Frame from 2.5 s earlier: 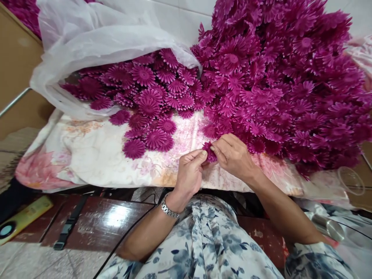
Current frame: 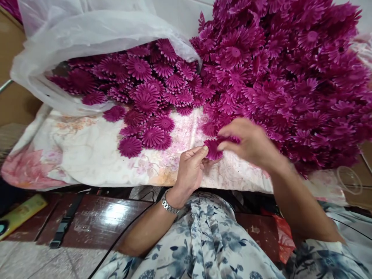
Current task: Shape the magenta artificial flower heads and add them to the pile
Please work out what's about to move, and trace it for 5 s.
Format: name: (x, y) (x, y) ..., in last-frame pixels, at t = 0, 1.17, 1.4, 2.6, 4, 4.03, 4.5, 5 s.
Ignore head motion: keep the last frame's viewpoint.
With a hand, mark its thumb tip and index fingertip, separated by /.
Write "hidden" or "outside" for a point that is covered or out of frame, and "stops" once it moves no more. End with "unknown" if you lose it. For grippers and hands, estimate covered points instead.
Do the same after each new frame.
left hand: (212, 148)/(212, 153) (212, 149)/(208, 158) (211, 150)/(208, 158) (213, 154)/(210, 152) (217, 155)/(213, 152) (217, 155)/(212, 151) (209, 157)/(203, 152) (210, 157)/(210, 159)
right hand: (227, 132)/(230, 127) (214, 144)/(215, 153) (214, 145)/(215, 153) (305, 153)/(306, 143) (364, 171)/(365, 173) outside/(371, 175) (265, 160)/(258, 165) (209, 153)/(213, 158)

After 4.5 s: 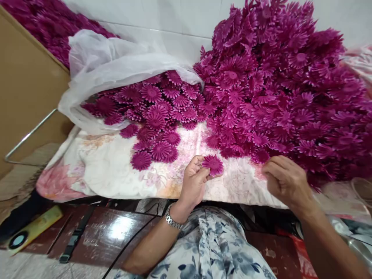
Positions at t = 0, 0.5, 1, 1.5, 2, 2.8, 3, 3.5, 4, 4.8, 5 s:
small magenta flower head stack: (212, 165) (212, 167) (212, 166) (212, 168) (221, 164) (216, 166) (215, 170) (214, 169) (216, 171) (217, 166) (254, 141)
left hand: (213, 169)/(208, 164) (214, 169)/(214, 171) (214, 165)/(213, 167) (214, 168)/(213, 168) (220, 164)/(220, 166) (216, 165)/(216, 168) (218, 168)/(218, 172) (216, 168)/(214, 170) (218, 171)/(216, 170) (214, 170)/(214, 173) (210, 169)/(211, 173)
right hand: (270, 171)/(263, 176) (213, 166)/(217, 169) (257, 124)/(255, 114) (218, 159)/(217, 162) (235, 156)/(234, 152) (240, 152)/(240, 145) (213, 168)/(214, 170) (253, 142)/(256, 132) (220, 165)/(220, 171) (221, 167)/(219, 168) (257, 143)/(251, 139)

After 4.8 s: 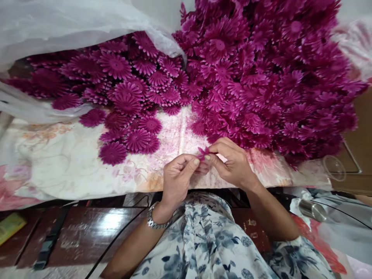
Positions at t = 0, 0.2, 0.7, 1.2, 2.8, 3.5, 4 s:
small magenta flower head stack: (203, 154) (243, 124) hidden hidden hidden hidden hidden
ribbed magenta flower head stack: (138, 140) (138, 140) (138, 140) (127, 145) (170, 143) (172, 159) hidden
left hand: (200, 159)/(200, 162) (196, 158)/(197, 162) (129, 151)/(134, 149) (94, 162)/(104, 156) (129, 159)/(136, 150) (168, 135)/(174, 144) (187, 127)/(206, 124)
right hand: (207, 154)/(206, 156) (246, 127)/(240, 122) (234, 133)/(228, 128) (140, 148)/(138, 141) (186, 136)/(185, 142) (188, 167)/(177, 167) (184, 115)/(181, 100)

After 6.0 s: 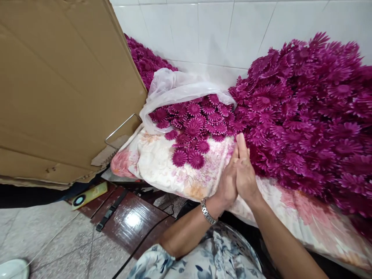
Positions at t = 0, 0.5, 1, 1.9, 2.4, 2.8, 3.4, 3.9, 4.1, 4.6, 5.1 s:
ribbed magenta flower head stack: hidden hidden hidden (240, 169) (250, 168) (244, 170) (245, 174) stops
left hand: (240, 161)/(244, 148) (232, 161)/(242, 154) (234, 163)/(243, 161) (242, 171)/(242, 171) (247, 175)/(251, 154) (247, 169)/(247, 163) (251, 176)/(250, 167) (248, 174)/(250, 167) (250, 175)/(249, 167) (250, 169)/(247, 167) (253, 173)/(252, 167)
right hand: (240, 161)/(243, 137) (235, 163)/(237, 136) (234, 164)/(228, 138) (243, 175)/(246, 170) (258, 172)/(256, 171) (256, 172)/(259, 168) (249, 173)/(247, 176) (255, 169)/(256, 168) (244, 171)/(244, 177) (302, 150)/(302, 156) (251, 172)/(253, 176)

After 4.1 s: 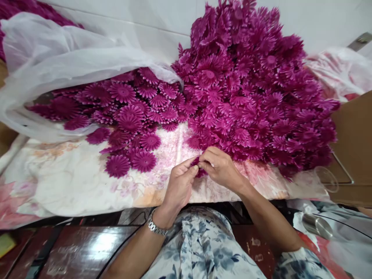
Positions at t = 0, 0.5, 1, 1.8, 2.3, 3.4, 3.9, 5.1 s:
left hand: (204, 165)/(203, 155) (202, 160)/(201, 156) (206, 162)/(206, 155) (206, 162)/(206, 153) (200, 160)/(200, 156) (201, 164)/(203, 158) (200, 166)/(201, 156) (195, 163)/(195, 156)
right hand: (199, 162)/(200, 167) (245, 127)/(246, 133) (205, 161)/(207, 165) (201, 162)/(203, 167) (222, 145)/(221, 141) (194, 168)/(197, 171) (199, 166)/(199, 169) (247, 123)/(248, 124)

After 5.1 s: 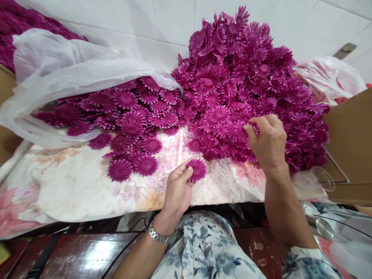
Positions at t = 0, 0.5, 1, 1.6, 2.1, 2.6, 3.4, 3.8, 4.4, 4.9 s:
left hand: (196, 166)/(196, 159) (204, 167)/(203, 159) (202, 165)/(201, 159) (200, 164)/(200, 157) (200, 167)/(200, 158) (201, 164)/(198, 158) (201, 172)/(200, 164) (196, 171)/(194, 168) (200, 169)/(199, 166) (200, 168)/(198, 161)
right hand: (245, 127)/(245, 129) (208, 158)/(207, 164) (206, 163)/(206, 162) (237, 140)/(241, 130) (232, 137)/(233, 140) (206, 161)/(202, 163) (204, 165)/(201, 167) (210, 162)/(207, 166) (206, 163)/(207, 166) (207, 161)/(207, 157)

